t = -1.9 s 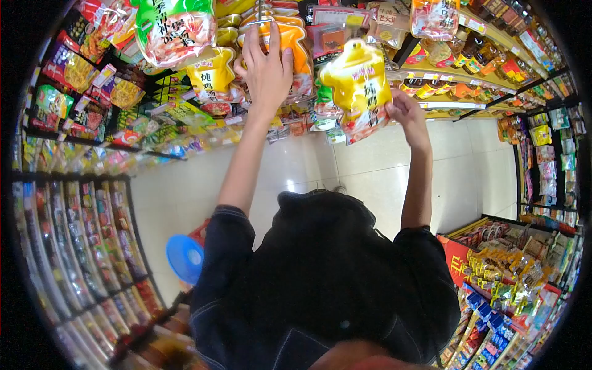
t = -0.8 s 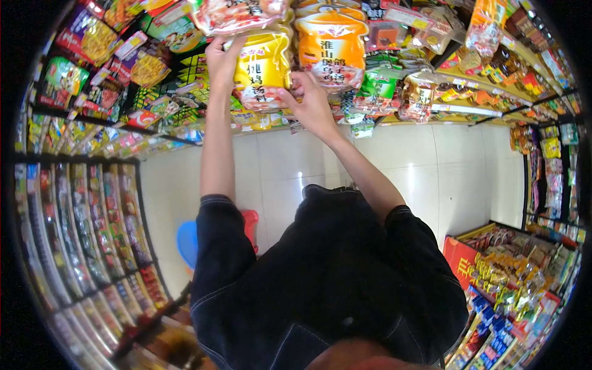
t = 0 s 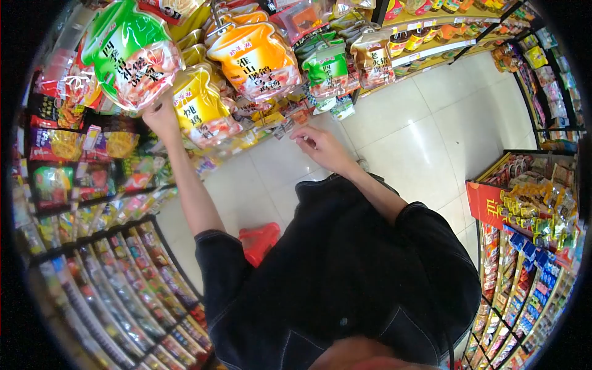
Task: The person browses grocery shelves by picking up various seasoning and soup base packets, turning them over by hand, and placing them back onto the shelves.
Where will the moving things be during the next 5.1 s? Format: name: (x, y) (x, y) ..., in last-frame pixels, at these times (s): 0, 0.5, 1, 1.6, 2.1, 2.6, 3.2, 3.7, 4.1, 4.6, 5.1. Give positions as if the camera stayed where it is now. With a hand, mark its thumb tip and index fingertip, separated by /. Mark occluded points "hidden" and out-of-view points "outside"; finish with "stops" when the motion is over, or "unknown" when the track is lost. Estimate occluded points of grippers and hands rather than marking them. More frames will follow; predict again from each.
black and pink hot pot base packet: (302, 18) (302, 18) (300, 16) (336, 30) (352, 74) outside outside outside outside outside outside
left hand: (167, 89)/(164, 86) (189, 100)/(171, 88) (278, 159)/(258, 146) (301, 152)/(291, 137) (327, 44)/(321, 31) outside unknown
right hand: (298, 141)/(295, 138) (339, 50)/(343, 34) (308, 27)/(323, 8) (361, 27)/(350, 29) (382, 87)/(378, 74) (406, 67)/(389, 68) (416, 107)/(404, 107) unknown

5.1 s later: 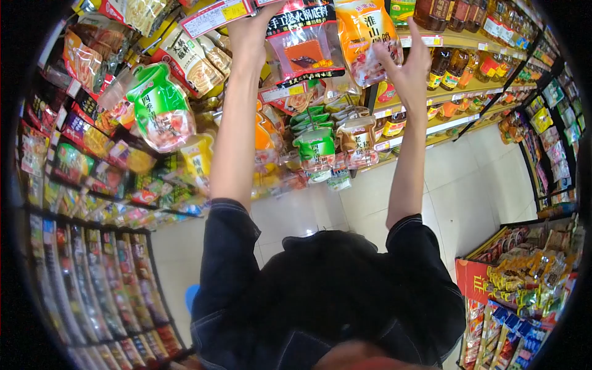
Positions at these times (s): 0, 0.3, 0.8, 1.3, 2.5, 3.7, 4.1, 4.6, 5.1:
orange soup mix packet: (369, 39) (368, 39) (367, 40) (391, 45) (363, 136) (248, 139) (246, 144) stops
left hand: (279, 4)/outside outside (275, 1)/outside (283, 11)/outside (267, 167)/(273, 157) (257, 198)/(247, 182) (193, 317)/(200, 316) (199, 320)/(212, 322) (148, 137)/(153, 140)
right hand: (373, 51)/(409, 23) (363, 64)/(397, 25) (366, 64)/(391, 26) (396, 61)/(408, 32) (356, 178)/(388, 136) (243, 170)/(256, 137) (263, 175)/(275, 149) (257, 198)/(257, 178) (293, 211)/(296, 191)

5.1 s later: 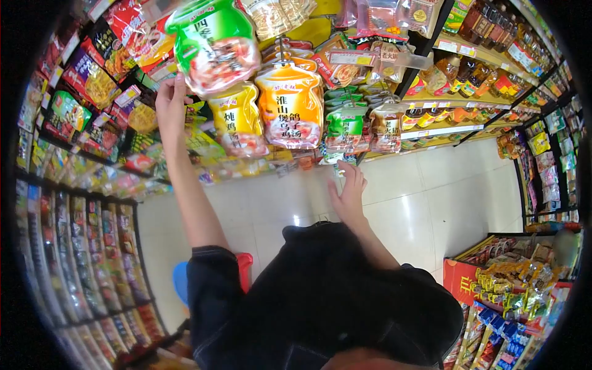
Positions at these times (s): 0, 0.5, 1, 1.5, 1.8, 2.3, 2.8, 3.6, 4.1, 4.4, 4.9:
green soup mix packet: (215, 46) (201, 57) (208, 172) (237, 193) (240, 192) (225, 215) (232, 210) (338, 188) (348, 104) (345, 105) (342, 102)
orange and red dipping sauce pouch: (337, 65) (337, 65) (345, 69) (366, 100) (370, 152) (195, 40) (197, 34) stops
left hand: (182, 75)/(184, 82) (165, 72)/(169, 60) (170, 222)/(161, 203) (201, 231)/(198, 211) (208, 226)/(211, 211) (196, 244)/(198, 229) (197, 237)/(202, 222) (306, 197)/(311, 196) (318, 214)/(321, 216) (313, 218)/(318, 220) (312, 217)/(317, 219)
right hand: (331, 183)/(340, 162) (357, 88)/(363, 79) (350, 64)/(351, 53) (371, 84)/(368, 71) (383, 133)/(371, 124) (200, 21)/(187, 14) (197, 14)/(196, 6) (346, 155)/(344, 148) (360, 67)/(362, 51) (355, 68)/(355, 50) (350, 67)/(345, 50)

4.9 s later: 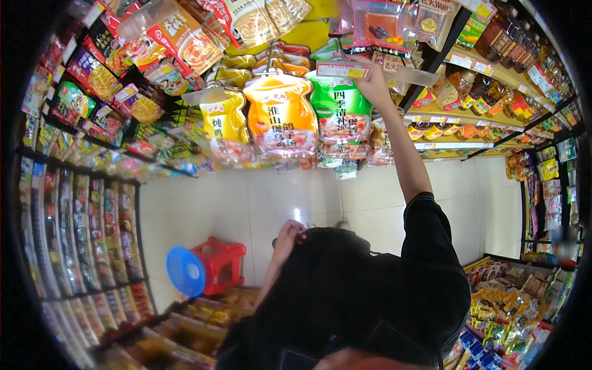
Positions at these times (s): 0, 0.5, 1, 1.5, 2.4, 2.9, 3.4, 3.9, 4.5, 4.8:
green soup mix packet: (341, 109) (340, 93) (334, 100) (338, 96) (342, 91) stops
beige hot pot base packet: (392, 72) (392, 72) (392, 72) (392, 72) (426, 121) (454, 83) (455, 42) (447, 36) (446, 28) hidden
left hand: (296, 225)/(301, 228) (303, 224)/(306, 228) (313, 223)/(315, 226) (312, 225)/(314, 227) (330, 218)/(331, 219) (451, 62)/(446, 57) (468, 15)/(456, 1) (449, 2)/outside (443, 2)/outside (418, 166)/(438, 148)
right hand: (347, 76)/(344, 57) (345, 59)/(357, 58) (337, 118)/(342, 92) (347, 108)/(357, 85) (438, 112)/(435, 113) (477, 77)/(473, 80) (479, 37)/(473, 40) (475, 29)/(470, 30) (460, 19)/(457, 25) (466, 24)/(464, 24)

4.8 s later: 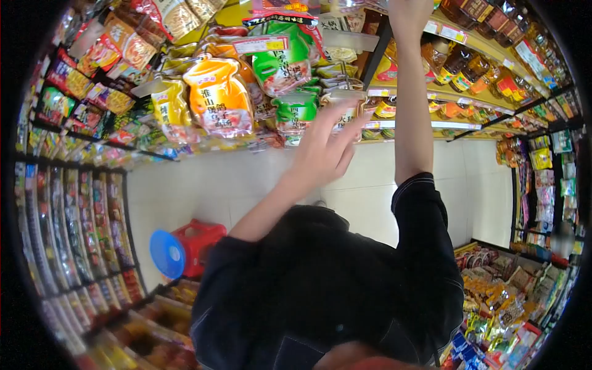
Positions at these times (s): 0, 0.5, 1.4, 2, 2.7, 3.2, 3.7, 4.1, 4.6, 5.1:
white and red dipping sauce pouch: (340, 39) (335, 40) (260, 167) (164, 17) (161, 16) (166, 14) stops
beige hot pot base packet: hidden hidden hidden hidden hidden (344, 51) (356, 55) (359, 100) (314, 168) (349, 133)
left hand: (348, 138)/(368, 116) (255, 204)/(258, 195) (232, 150)/(240, 145) (152, 155)/(157, 152) (202, 189)/(204, 188) (229, 209)/(231, 209) (250, 219)/(253, 220) (261, 191)/(264, 188) (284, 162)/(288, 158) (269, 171)/(277, 161)
right hand: outside (343, 46)/(352, 38) (263, 159)/(262, 148) (152, 14)/outside (158, 9)/outside (356, 55)/(364, 48) (370, 52)/(372, 47) (378, 91)/(378, 96) (331, 166)/(333, 155) (349, 109)/(350, 92)

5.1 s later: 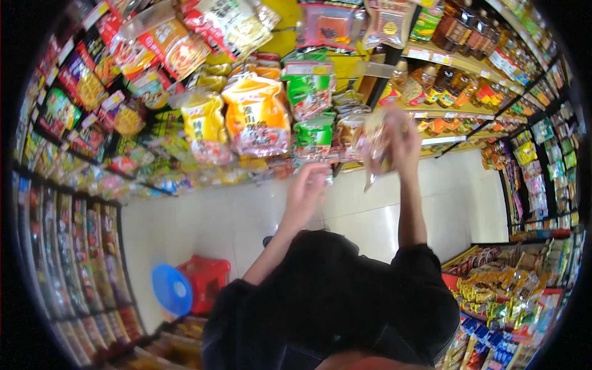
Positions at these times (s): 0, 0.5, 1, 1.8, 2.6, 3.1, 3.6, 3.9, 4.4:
beige hot pot base packet: (379, 143) (397, 36) (392, 26) (412, 30) hidden hidden hidden hidden hidden
left hand: (323, 176)/(326, 168) (293, 215)/(300, 217) (290, 215)/(295, 216) (252, 259)/(255, 262) (212, 289)/(213, 282) (166, 274)/(170, 269) (144, 265)/(148, 256) (135, 250)/(141, 244) (112, 250)/(115, 246)
right hand: (387, 120)/(386, 108) (417, 14)/(418, 11) (409, 4)/outside (326, 210)/(322, 209) (273, 237)/(272, 236) (219, 223)/(216, 222) (181, 201)/(182, 204) (199, 204)/(200, 207) (164, 214)/(166, 214)

